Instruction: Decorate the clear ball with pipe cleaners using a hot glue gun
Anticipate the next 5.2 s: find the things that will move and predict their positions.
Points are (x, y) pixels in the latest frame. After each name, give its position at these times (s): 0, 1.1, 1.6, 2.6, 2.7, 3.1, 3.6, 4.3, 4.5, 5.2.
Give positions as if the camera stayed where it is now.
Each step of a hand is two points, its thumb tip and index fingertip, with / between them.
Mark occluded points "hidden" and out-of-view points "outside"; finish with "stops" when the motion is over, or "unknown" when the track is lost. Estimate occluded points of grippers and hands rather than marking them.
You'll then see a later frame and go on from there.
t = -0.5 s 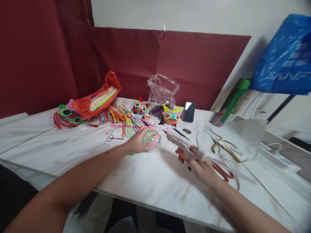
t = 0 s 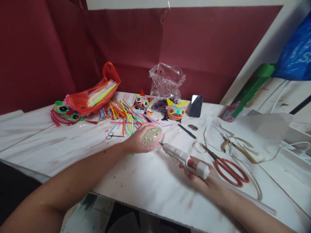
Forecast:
white hot glue gun: (186, 161) (185, 163) (185, 162) (185, 162) (185, 162) (187, 160) (198, 150) (210, 139) (210, 142) (213, 151)
left hand: (155, 148)/(157, 129) (154, 148)/(157, 129) (154, 148)/(157, 129) (154, 148)/(157, 129) (154, 147)/(157, 129) (154, 148)/(157, 129) (153, 148)/(157, 129) (154, 143)/(153, 126) (154, 141)/(152, 126) (155, 148)/(156, 129)

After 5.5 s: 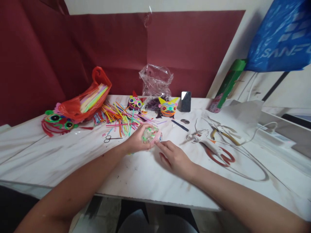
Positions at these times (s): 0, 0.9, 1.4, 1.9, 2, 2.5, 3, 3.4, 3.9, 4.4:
clear plastic ball with pink and green decoration: (152, 137) (152, 138) (153, 139) (163, 153) (162, 150) (164, 154) (156, 143) (150, 135) (154, 152) (157, 154)
left hand: (153, 145)/(153, 128) (154, 144)/(153, 129) (156, 146)/(156, 131) (162, 167)/(168, 153) (161, 165)/(167, 151) (162, 170)/(168, 155) (160, 151)/(157, 133) (149, 133)/(146, 127) (155, 161)/(166, 144) (154, 162)/(167, 145)
right hand: (162, 153)/(153, 141) (162, 147)/(159, 146) (173, 139)/(177, 146) unknown

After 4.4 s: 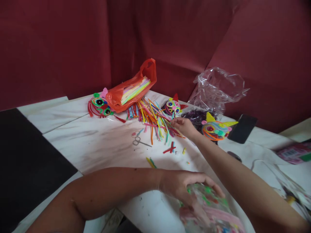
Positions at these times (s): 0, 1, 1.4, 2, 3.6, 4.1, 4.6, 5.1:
clear plastic ball with pink and green decoration: (211, 211) (212, 217) (211, 211) (206, 201) (202, 203) (203, 202) (206, 206) (206, 205)
left hand: outside/(227, 202) outside/(228, 208) (212, 218)/(219, 188) (210, 208)/(212, 179) (208, 216)/(211, 185) (206, 212)/(211, 184) (211, 220)/(214, 186) (213, 222)/(216, 186)

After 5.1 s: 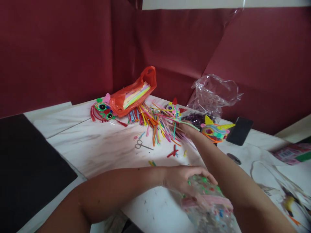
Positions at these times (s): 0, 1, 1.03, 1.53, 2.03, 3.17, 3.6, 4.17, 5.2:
clear plastic ball with pink and green decoration: (209, 205) (200, 182) (200, 182) (199, 181) (198, 181) (196, 180) (195, 175) (188, 160) (195, 168)
long light pink pipe cleaner: hidden hidden hidden hidden hidden hidden hidden (198, 142) outside
left hand: (217, 220)/(217, 187) (204, 185)/(202, 165) (204, 185)/(202, 165) (204, 185)/(201, 165) (200, 183)/(201, 165) (197, 182)/(200, 165) (197, 177)/(197, 160) (194, 162)/(189, 147) (198, 177)/(191, 152)
right hand: (173, 122)/(173, 121) (177, 128)/(178, 127) (177, 128)/(178, 127) (175, 129)/(175, 127) (177, 130)/(177, 128) (170, 131)/(171, 130) (168, 131)/(168, 129) (189, 134)/(195, 135) (229, 174)/(220, 173)

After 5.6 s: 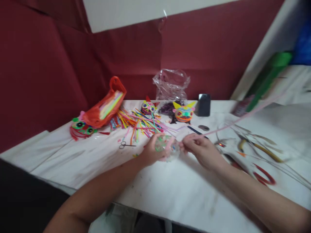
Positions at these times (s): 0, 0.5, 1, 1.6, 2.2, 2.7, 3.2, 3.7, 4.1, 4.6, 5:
clear plastic ball with pink and green decoration: (167, 148) (170, 150) (171, 151) (171, 151) (171, 151) (169, 150) (170, 150) (170, 150) (170, 150) (166, 146) (159, 139)
long light pink pipe cleaner: (238, 120) (227, 126) (221, 127) (220, 126) (204, 126) (202, 130) (187, 138) (195, 134) (198, 134) (180, 132) (175, 122)
left hand: (170, 154)/(165, 137) (172, 155)/(167, 138) (173, 155)/(171, 139) (174, 155)/(171, 139) (172, 156)/(171, 140) (170, 152)/(168, 138) (170, 146)/(169, 137) (173, 156)/(169, 138) (174, 154)/(170, 138) (168, 146)/(164, 135) (161, 140)/(156, 129)
right hand: (184, 140)/(183, 146) (181, 145)/(181, 149) (178, 148)/(179, 150) (177, 150)/(178, 152) (178, 144)/(183, 147) (174, 148)/(180, 145) (174, 149)/(180, 145) (182, 141)/(184, 146) (182, 142)/(184, 148) (189, 132)/(189, 131) (214, 128)/(213, 127)

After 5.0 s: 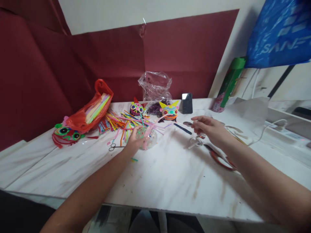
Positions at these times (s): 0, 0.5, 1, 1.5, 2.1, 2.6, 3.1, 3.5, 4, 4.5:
clear plastic ball with pink and green decoration: (146, 137) (147, 136) (149, 138) (149, 138) (152, 142) (153, 144) (152, 143) (157, 143) (159, 148) (159, 148)
white hot glue gun: (202, 139) (202, 139) (202, 140) (203, 141) (178, 143) (175, 147) (178, 146) (184, 141) (172, 138) (173, 137)
long light pink pipe cleaner: (159, 120) (151, 121) (153, 121) (158, 116) (156, 119) (164, 119) (159, 120) (173, 121) (194, 114) (182, 121)
left hand: (147, 138)/(143, 128) (146, 133)/(143, 128) (148, 137)/(144, 128) (150, 139)/(145, 128) (151, 141)/(149, 131) (155, 146)/(152, 133) (155, 143)/(151, 133) (161, 154)/(155, 134) (163, 159)/(160, 136) (164, 159)/(160, 137)
right hand: (191, 123)/(191, 122) (216, 128)/(213, 128) unknown

